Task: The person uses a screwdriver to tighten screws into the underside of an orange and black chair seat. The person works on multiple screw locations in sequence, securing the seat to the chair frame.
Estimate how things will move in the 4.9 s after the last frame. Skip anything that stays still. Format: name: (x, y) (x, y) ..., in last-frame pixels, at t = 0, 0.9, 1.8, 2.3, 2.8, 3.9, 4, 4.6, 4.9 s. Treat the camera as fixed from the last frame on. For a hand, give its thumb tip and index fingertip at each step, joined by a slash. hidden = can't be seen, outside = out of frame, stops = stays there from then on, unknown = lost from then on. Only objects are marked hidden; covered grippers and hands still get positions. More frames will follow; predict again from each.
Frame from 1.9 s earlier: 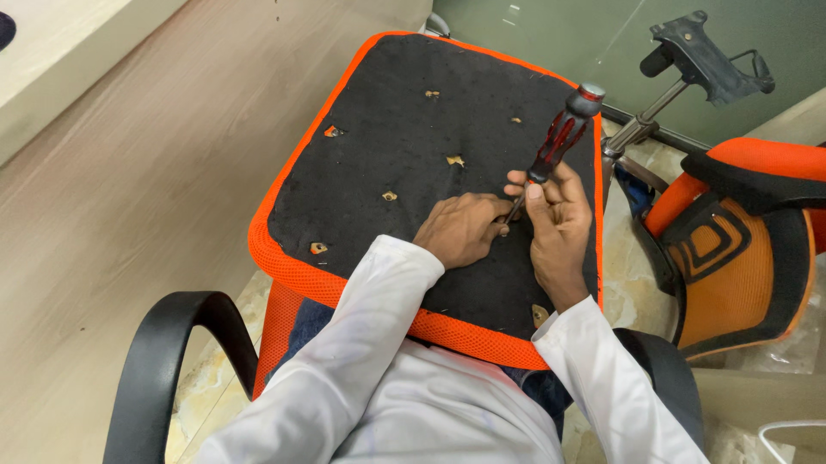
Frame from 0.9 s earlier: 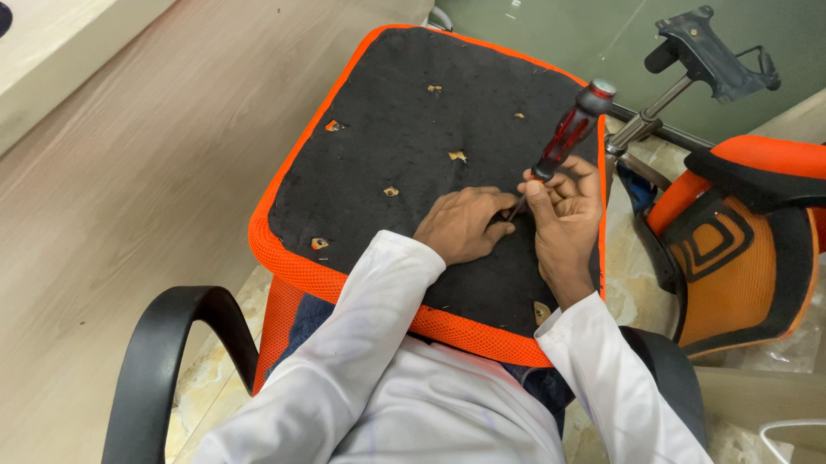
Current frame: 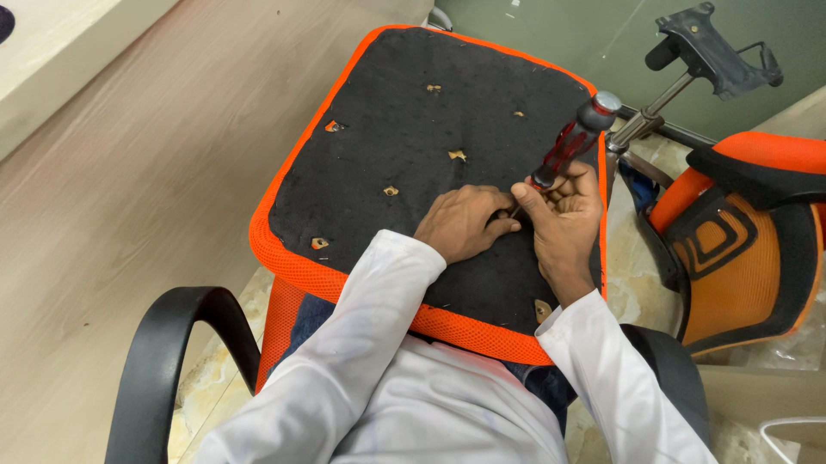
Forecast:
red and black screwdriver: (565, 152) (559, 147) (572, 148) (583, 157) (564, 136) (543, 145) (550, 141) (546, 146) (571, 143)
right hand: (519, 186)/(545, 166) (518, 184)/(546, 161) (524, 182)/(546, 150) (525, 183)/(547, 166) (536, 178)/(545, 154) (516, 187)/(534, 161) (517, 186)/(530, 158) (519, 188)/(539, 165) (533, 180)/(540, 142)

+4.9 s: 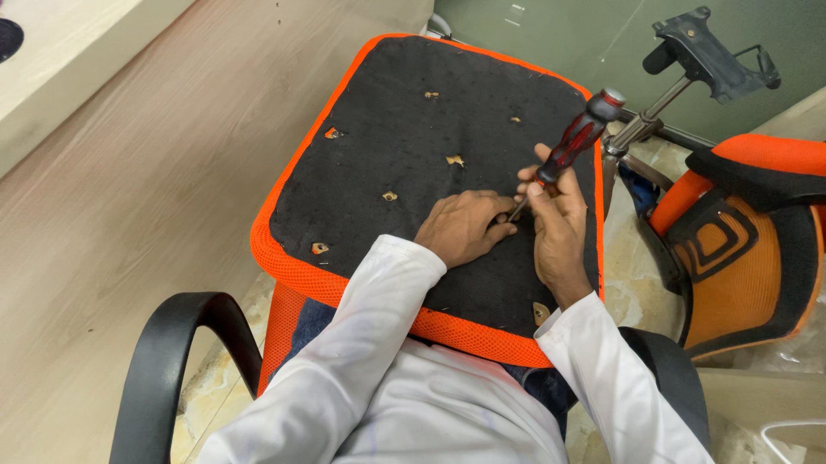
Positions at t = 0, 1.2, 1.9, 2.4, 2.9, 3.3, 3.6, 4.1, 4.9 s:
red and black screwdriver: (568, 148) (551, 140) (543, 141) (552, 157) (557, 153) (566, 166) (578, 161) (558, 149) (563, 153)
right hand: (532, 185)/(538, 148) (531, 183)/(539, 149) (522, 192)/(535, 157) (512, 194)/(534, 177) (519, 193)/(542, 170) (511, 194)/(534, 177) (521, 187)/(538, 158) (531, 182)/(541, 151) (534, 190)/(534, 153)

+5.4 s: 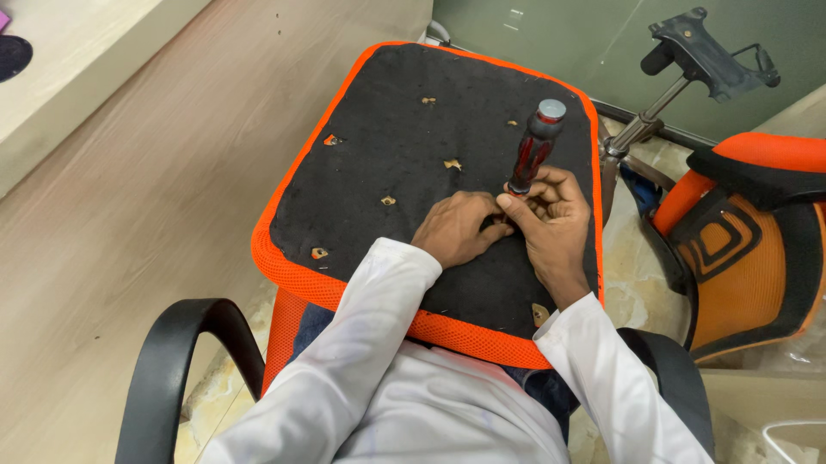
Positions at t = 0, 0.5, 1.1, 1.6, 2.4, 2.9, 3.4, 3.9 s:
red and black screwdriver: (529, 160) (564, 157) (528, 149) (563, 156) (547, 166) (557, 153) (530, 152) (552, 156)
right hand: (507, 198)/(526, 174) (513, 192)/(525, 166) (513, 191)/(528, 168) (538, 190)/(534, 150) (505, 196)/(520, 188) (523, 189)/(523, 159) (507, 194)/(523, 169) (508, 192)/(520, 173)

